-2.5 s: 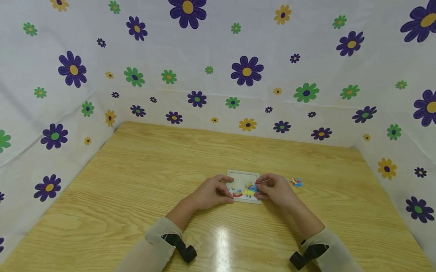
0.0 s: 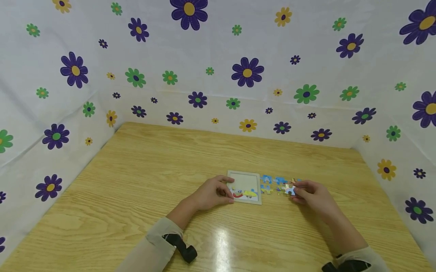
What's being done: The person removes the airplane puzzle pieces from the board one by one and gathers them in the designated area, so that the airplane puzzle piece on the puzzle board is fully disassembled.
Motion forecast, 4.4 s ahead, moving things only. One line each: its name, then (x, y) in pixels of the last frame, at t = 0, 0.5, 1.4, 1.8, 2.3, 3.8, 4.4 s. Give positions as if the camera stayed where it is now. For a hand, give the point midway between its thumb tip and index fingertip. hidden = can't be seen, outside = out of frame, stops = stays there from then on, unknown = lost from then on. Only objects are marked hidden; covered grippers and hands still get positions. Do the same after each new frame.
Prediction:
blue and white puzzle piece: (290, 190) (298, 190) (299, 192) (298, 192) hidden (302, 193) (302, 193)
right hand: (292, 185) (301, 187) (298, 188) (296, 186) (287, 185) (253, 183) (240, 184)

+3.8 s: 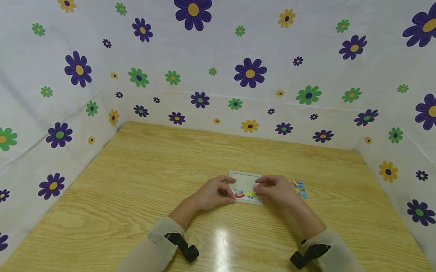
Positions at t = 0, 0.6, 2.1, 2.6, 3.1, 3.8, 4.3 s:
red and white corner puzzle piece: (237, 194) (237, 194) (242, 195) (246, 193) (259, 195) (269, 200) (267, 202)
right hand: (255, 183) (242, 185) (244, 187) (250, 187) (262, 191) (268, 197) (266, 196)

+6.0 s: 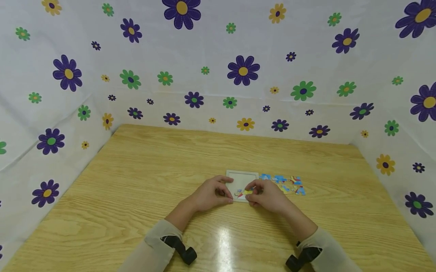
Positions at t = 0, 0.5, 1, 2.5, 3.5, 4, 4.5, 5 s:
red, yellow and white edge puzzle piece: (241, 193) (243, 193) (246, 193) (274, 196) (283, 199) stops
right hand: (246, 192) (248, 190) (251, 188) (276, 192) (284, 196) (284, 198) (279, 191) (267, 187)

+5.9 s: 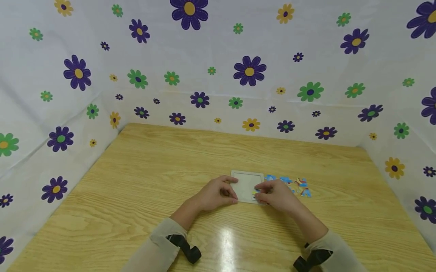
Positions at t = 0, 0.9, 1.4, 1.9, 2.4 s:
yellow and white corner puzzle piece: (256, 195) (264, 193) (272, 192) (284, 196) (296, 198)
right hand: (254, 191) (265, 187) (275, 189) (287, 192) (297, 194)

